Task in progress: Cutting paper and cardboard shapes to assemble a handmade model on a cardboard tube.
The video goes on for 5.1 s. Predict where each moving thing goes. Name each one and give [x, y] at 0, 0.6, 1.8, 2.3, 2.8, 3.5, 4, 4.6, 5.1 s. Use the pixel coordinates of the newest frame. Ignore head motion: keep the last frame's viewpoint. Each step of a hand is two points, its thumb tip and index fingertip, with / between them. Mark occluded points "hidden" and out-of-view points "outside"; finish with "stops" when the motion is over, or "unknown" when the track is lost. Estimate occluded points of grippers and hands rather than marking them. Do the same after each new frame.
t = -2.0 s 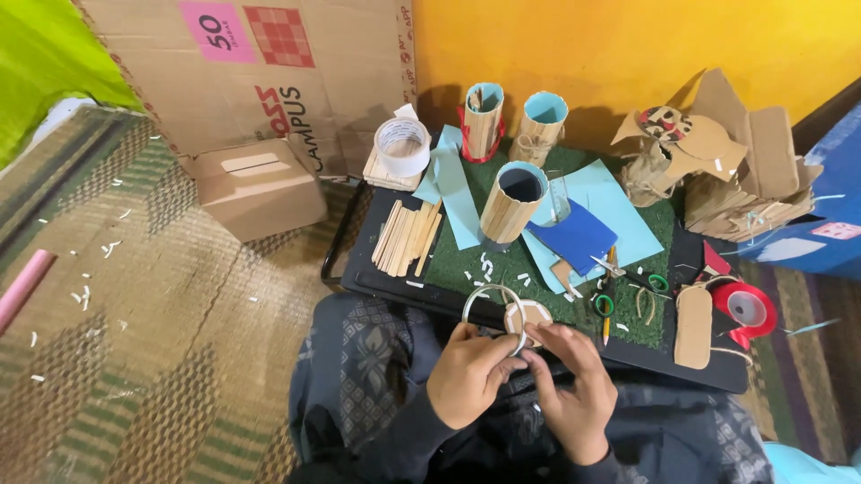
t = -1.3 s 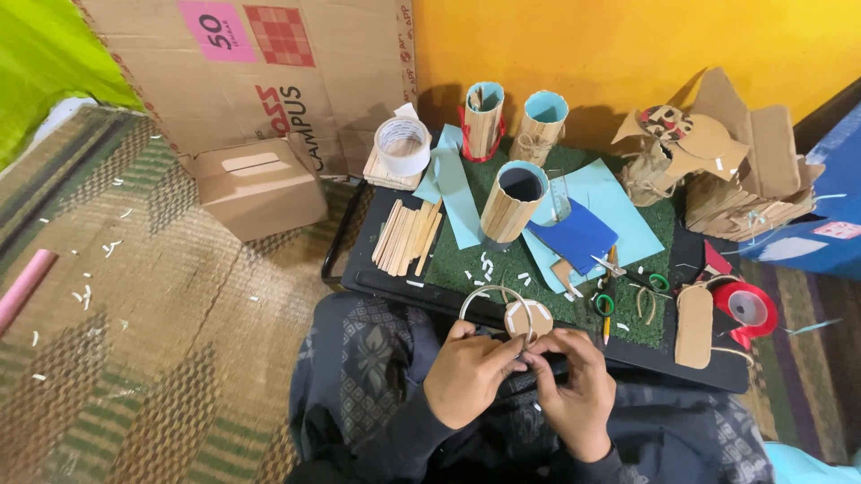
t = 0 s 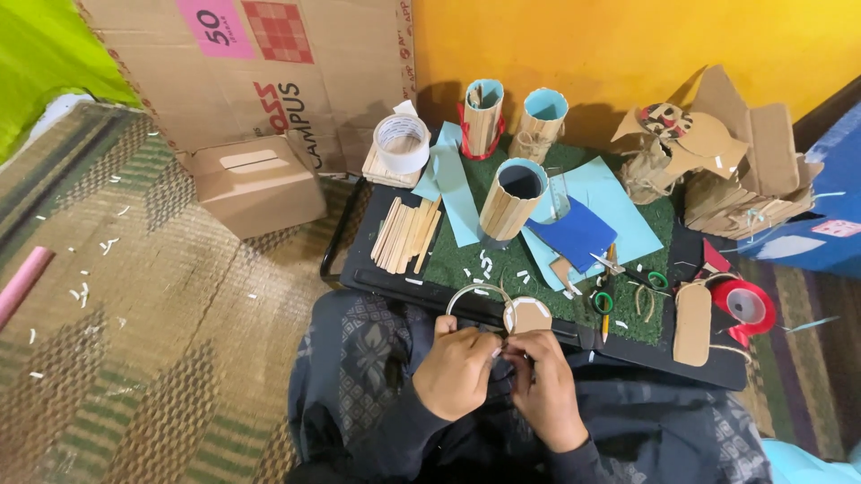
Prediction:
thin double-sided tape roll: [480, 316] [442, 273] [443, 275] [443, 275] [443, 275] [443, 275] [442, 273] [483, 299] [494, 318]
round cardboard disc with taped rim: [527, 319] [527, 319] [529, 355] [528, 361] [526, 362] [517, 335] [526, 311] stops
left hand: [487, 356]/[495, 356] [451, 286]/[458, 273] [528, 358]/[539, 336] [531, 369]/[542, 347] [549, 364]/[550, 355] [509, 320]/[507, 313] [451, 307]/[456, 286] [491, 328]/[489, 321] [514, 358]/[509, 351]
right hand: [513, 358]/[513, 340] [615, 347]/[736, 338] [567, 375]/[695, 326] [566, 377]/[697, 335] [562, 380]/[679, 331] [548, 348]/[586, 301] [551, 312]/[579, 292] [517, 342]/[553, 312] [520, 355]/[549, 328]

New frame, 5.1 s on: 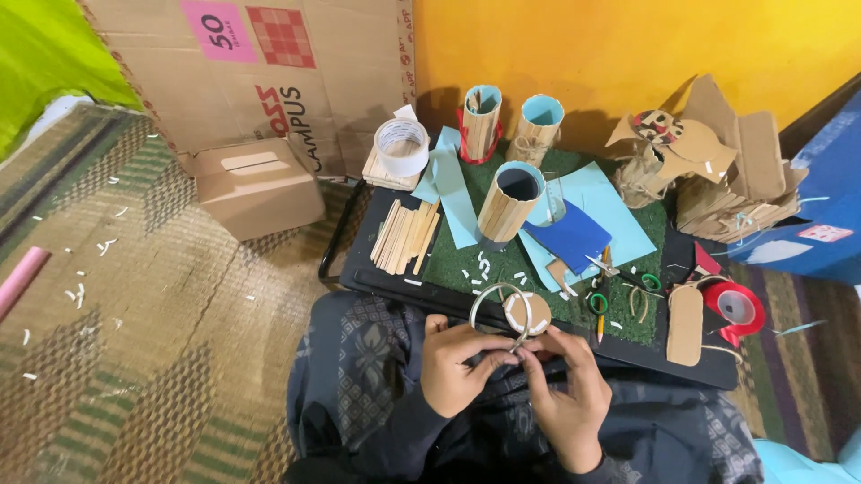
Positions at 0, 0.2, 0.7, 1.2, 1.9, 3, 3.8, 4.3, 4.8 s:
thin double-sided tape roll: [500, 316] [497, 314] [489, 329] [451, 302] [442, 264] stops
round cardboard disc with taped rim: [527, 313] [527, 313] [527, 313] [527, 313] [528, 314] [527, 348] [505, 338] [521, 353] [533, 315]
left hand: [518, 356]/[513, 350] [515, 352]/[509, 345] [504, 354]/[504, 351] [452, 322]/[466, 319] [518, 308]/[506, 286] [542, 354]/[538, 337] [499, 320]/[499, 318] [518, 336]/[520, 334] [455, 290]/[452, 271]
right hand: [523, 354]/[553, 327] [526, 357]/[557, 334] [525, 358]/[527, 330] [540, 376]/[532, 357] [593, 339]/[619, 317] [562, 358]/[597, 337] [581, 343]/[609, 330] [547, 349]/[565, 325] [562, 319]/[582, 304]

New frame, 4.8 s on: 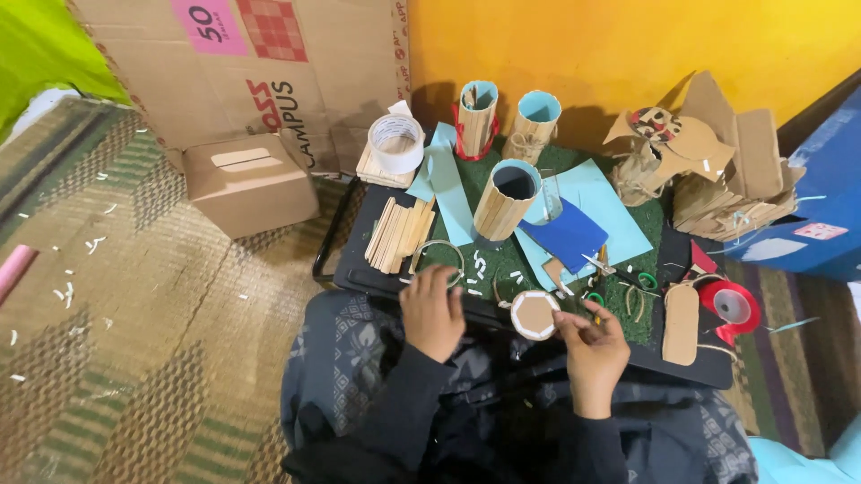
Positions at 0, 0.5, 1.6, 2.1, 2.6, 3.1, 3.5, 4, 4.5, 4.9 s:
thin double-sided tape roll: [439, 262] [468, 275] [495, 321] [495, 320] [493, 326] [486, 327] [431, 254] [442, 265] stops
round cardboard disc with taped rim: [535, 315] [523, 307] [523, 307] [523, 307] [523, 307] [523, 307] [523, 307] [523, 307] [522, 312] [520, 325]
left hand: [455, 289]/[453, 270] [471, 299]/[469, 295] [514, 366]/[514, 334] [510, 364]/[512, 331] [515, 361]/[508, 329] [504, 350]/[504, 354] [445, 277]/[447, 272] [533, 340]/[519, 287] [530, 337]/[525, 287] [556, 369]/[519, 297]
right hand: [564, 319]/[584, 303] [546, 321]/[567, 305] [522, 361]/[536, 325] [521, 359]/[543, 336] [522, 356]/[524, 348] [527, 362]/[517, 349] [633, 343]/[642, 340] [610, 346]/[625, 336] [569, 342]/[586, 327] [568, 351]/[584, 335]

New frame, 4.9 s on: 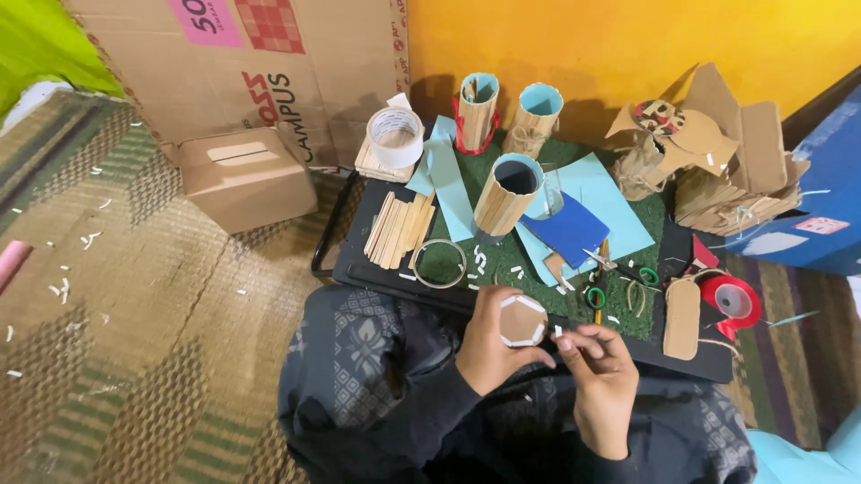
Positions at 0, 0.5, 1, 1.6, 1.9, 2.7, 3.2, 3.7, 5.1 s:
round cardboard disc with taped rim: [521, 321] [533, 343] [542, 353] [542, 350] [543, 349] [528, 345] [535, 341] [507, 353] [491, 337]
left hand: [555, 364]/[517, 293] [557, 384]/[530, 309] [545, 379]/[545, 322] [545, 372]/[543, 320] [542, 370]/[544, 322] [546, 371]/[522, 316] [511, 344]/[527, 326] [498, 335]/[508, 313] [495, 351]/[485, 372]
right hand: [566, 346]/[581, 330] [582, 366]/[615, 370] [572, 363]/[606, 372] [572, 368]/[608, 376] [570, 363]/[608, 375] [565, 356]/[576, 328] [575, 350]/[580, 326] [544, 368]/[539, 335] [505, 383]/[506, 368]

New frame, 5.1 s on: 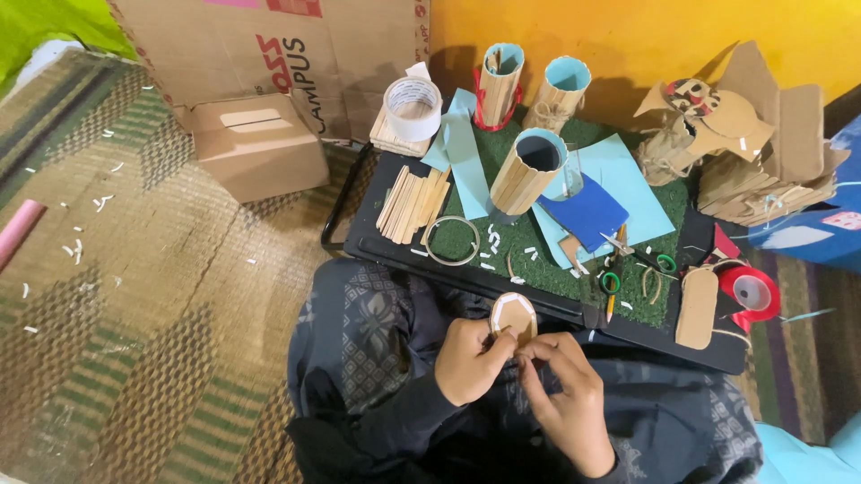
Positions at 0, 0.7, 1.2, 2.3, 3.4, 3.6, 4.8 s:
round cardboard disc with taped rim: [514, 321] [512, 321] [496, 299] [511, 306] [498, 301] [499, 302] [500, 311]
left hand: [512, 336]/[500, 356] [508, 333]/[503, 353] [498, 310]/[488, 333] [499, 318]/[496, 340] [491, 314]/[490, 327] [490, 315]/[485, 333] [484, 311]/[477, 345]
right hand: [521, 368]/[523, 353] [546, 351]/[544, 349] [582, 289]/[581, 284] [508, 351]/[510, 334] [495, 347]/[499, 325] [493, 344]/[497, 324] [586, 277]/[582, 272]

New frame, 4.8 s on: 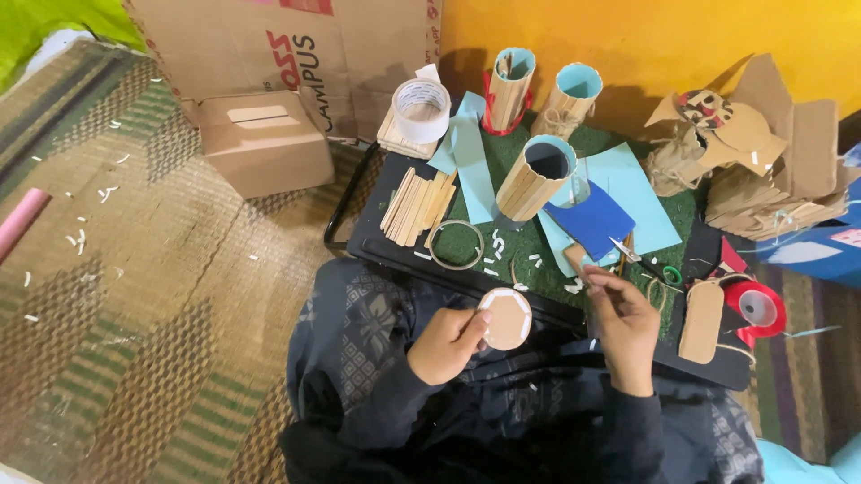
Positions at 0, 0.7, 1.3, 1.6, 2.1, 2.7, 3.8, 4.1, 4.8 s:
round cardboard disc with taped rim: [504, 319] [504, 309] [503, 314] [500, 316] [499, 319] [500, 320] [489, 317] [509, 305] [527, 257]
left hand: [489, 318]/[481, 352] [502, 327]/[503, 339] [502, 328]/[495, 345] [500, 328]/[494, 342] [499, 330]/[489, 347] [500, 334]/[497, 344] [489, 332]/[465, 349] [507, 321]/[486, 326] [513, 269]/[511, 253]
right hand: [592, 286]/[588, 281] [519, 340]/[520, 330] [512, 352]/[514, 340] [509, 353]/[513, 344] [526, 343]/[530, 337] [506, 363]/[513, 350] [577, 290]/[579, 285] [586, 280]/[582, 277] [533, 280]/[554, 246]

